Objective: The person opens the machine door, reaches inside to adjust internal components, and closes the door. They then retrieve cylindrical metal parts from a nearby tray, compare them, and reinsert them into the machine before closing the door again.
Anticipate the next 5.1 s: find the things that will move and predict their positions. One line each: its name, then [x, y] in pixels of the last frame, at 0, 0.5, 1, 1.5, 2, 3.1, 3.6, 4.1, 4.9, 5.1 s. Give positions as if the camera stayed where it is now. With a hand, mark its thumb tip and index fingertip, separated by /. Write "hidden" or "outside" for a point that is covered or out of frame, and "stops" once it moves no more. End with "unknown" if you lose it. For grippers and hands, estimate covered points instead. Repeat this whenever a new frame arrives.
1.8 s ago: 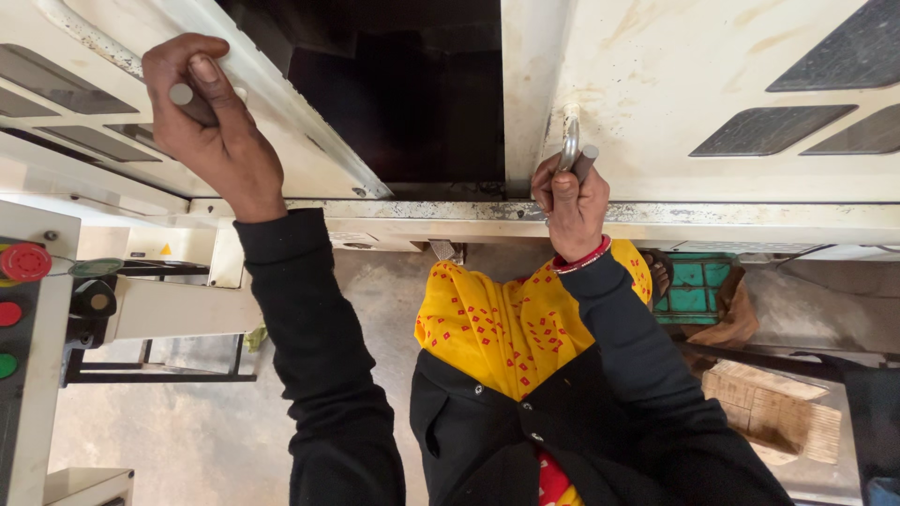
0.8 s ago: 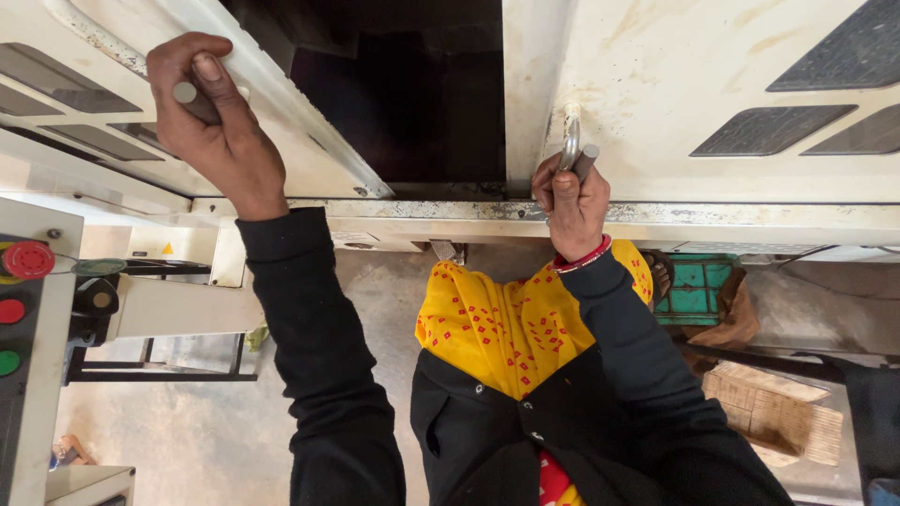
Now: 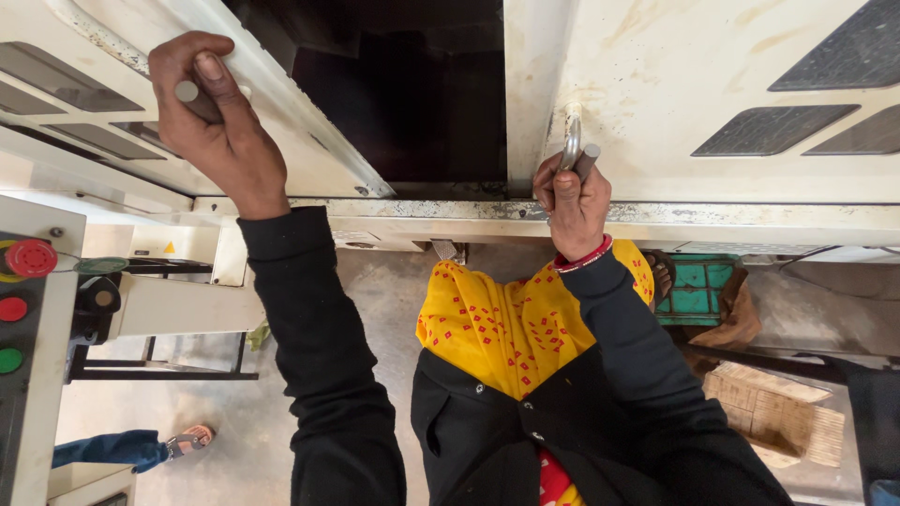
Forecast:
cream machine door with windows (left-hand leaf): [149, 105] [149, 105] [150, 105] [152, 105] [151, 109] [103, 116] [56, 115] [14, 113] stops
cream machine door with windows (right-hand leaf): [726, 98] [726, 98] [726, 98] [726, 98] [722, 101] [744, 97] outside hidden hidden hidden
dull grey steel rod: [198, 101] [197, 101] [196, 101] [197, 102] [198, 101] [85, 106] [179, 111] [243, 113] [202, 11] [203, 14]
dull grey steel rod: [586, 162] [586, 161] [586, 162] [587, 161] [588, 162] [660, 163] [545, 199] [464, 225] [454, 190] [457, 191]
left hand: [203, 53]/[222, 47] [203, 53]/[222, 50] [199, 52]/[221, 48] [202, 53]/[223, 49] [204, 51]/[223, 47] [86, 63]/[110, 67] unknown
right hand: [568, 175]/[545, 178] [568, 175]/[545, 180] [568, 176]/[545, 180] [569, 175]/[546, 180] [570, 176]/[547, 181] [646, 176]/[619, 177] outside/[897, 171] [467, 224]/[455, 197] [446, 194]/[447, 180] [455, 194]/[450, 177]

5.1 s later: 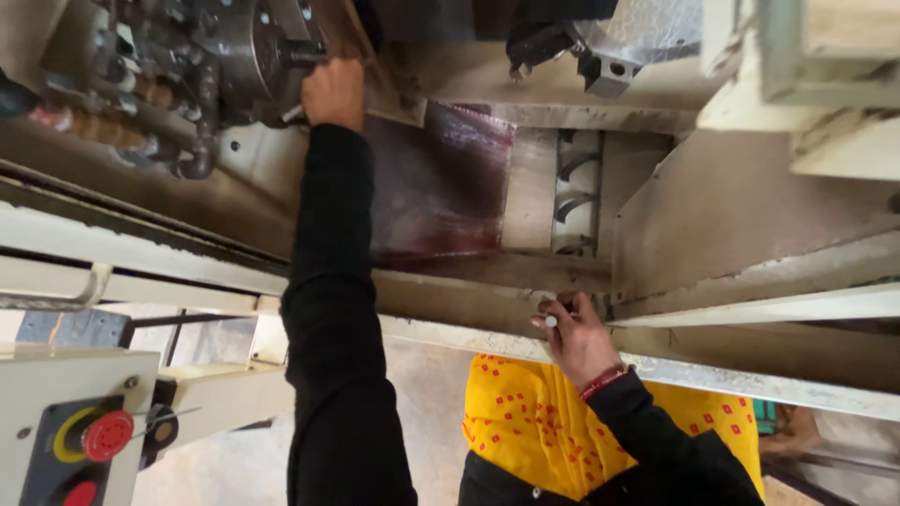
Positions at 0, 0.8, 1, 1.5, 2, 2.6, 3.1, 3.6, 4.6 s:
dull grey steel rod: [295, 112] hidden hidden hidden hidden hidden hidden hidden outside
dull grey steel rod: [553, 325] [556, 322] [555, 311] [400, 100] [368, 50] [345, 53] [326, 56] [324, 57] hidden
shiny machined metal pin: [312, 58] [420, 250] [444, 293] [422, 283] hidden hidden [426, 276] [420, 272] hidden
left hand: [352, 63]/[351, 70] [433, 244]/[458, 232] [430, 285]/[455, 273] [418, 290]/[431, 259] [417, 291]/[430, 260] [423, 284]/[431, 256] [421, 281]/[428, 255] [422, 276]/[422, 253] [778, 403]/[789, 373]
right hand: [549, 327]/[545, 308] [547, 324]/[546, 309] [538, 309]/[541, 297] [448, 77]/[443, 72] [342, 32]/[396, 7] [313, 44]/[370, 25] [313, 70]/[361, 12] [312, 65]/outside outside

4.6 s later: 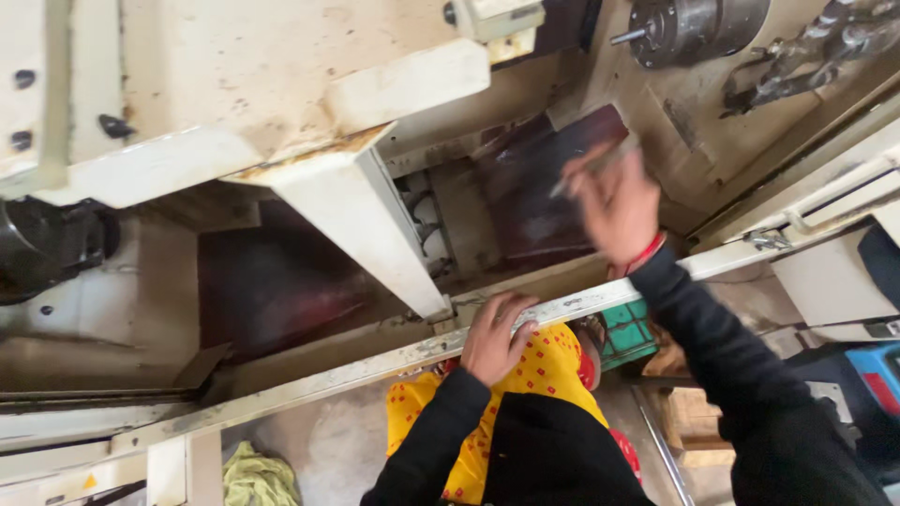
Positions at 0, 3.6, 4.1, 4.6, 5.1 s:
left hand: [529, 323]/[527, 298] [521, 294]/[515, 283] [524, 293]/[517, 284] [527, 293]/[521, 281] [511, 304]/[509, 284]
right hand: [584, 182]/[592, 168] [643, 47]/[612, 34] [615, 45]/[606, 31] [633, 12]/[604, 25] [566, 149]/[549, 149]

